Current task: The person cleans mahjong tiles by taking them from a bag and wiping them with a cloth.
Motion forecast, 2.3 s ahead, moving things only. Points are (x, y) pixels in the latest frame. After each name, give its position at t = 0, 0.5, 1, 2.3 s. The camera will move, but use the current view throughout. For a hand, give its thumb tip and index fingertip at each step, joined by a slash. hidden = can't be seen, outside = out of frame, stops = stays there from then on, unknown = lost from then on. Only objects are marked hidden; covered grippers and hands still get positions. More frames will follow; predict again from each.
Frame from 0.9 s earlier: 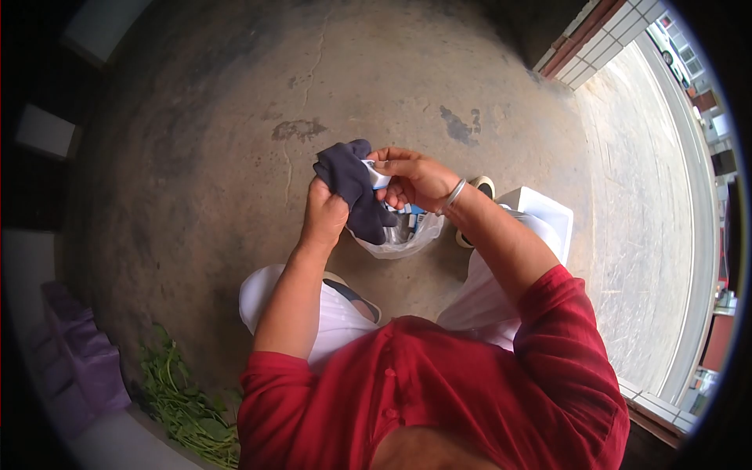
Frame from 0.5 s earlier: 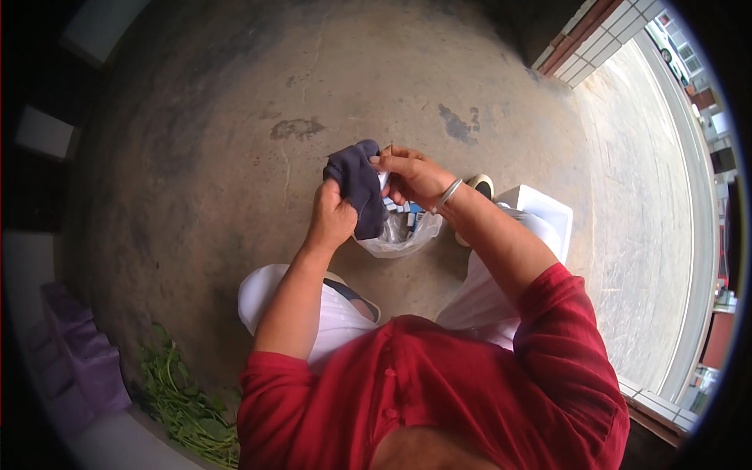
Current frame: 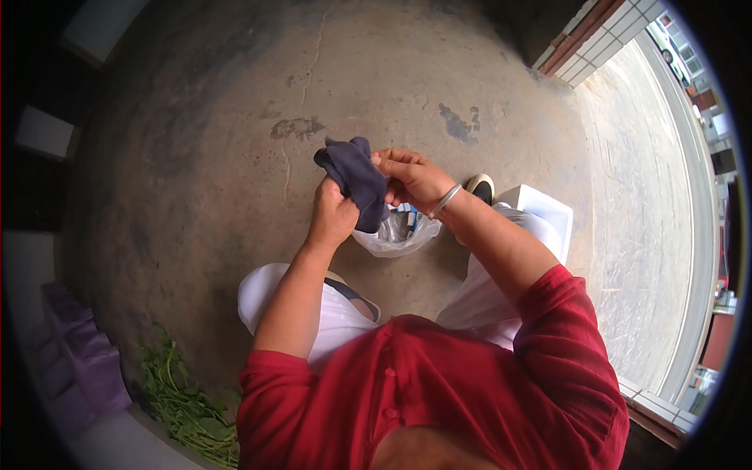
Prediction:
dark purple cloth: (357, 181) (356, 181) (354, 196) (351, 230)
white and blue mahjong tile: (383, 177) (383, 175) (530, 102) hidden
left hand: (370, 179)/(371, 159) (362, 170)/(365, 151) (353, 172)/(360, 162) (333, 222)/(336, 195)
right hand: (376, 158)/(369, 167) (379, 154)/(371, 167) (537, 105)/(529, 101) unknown

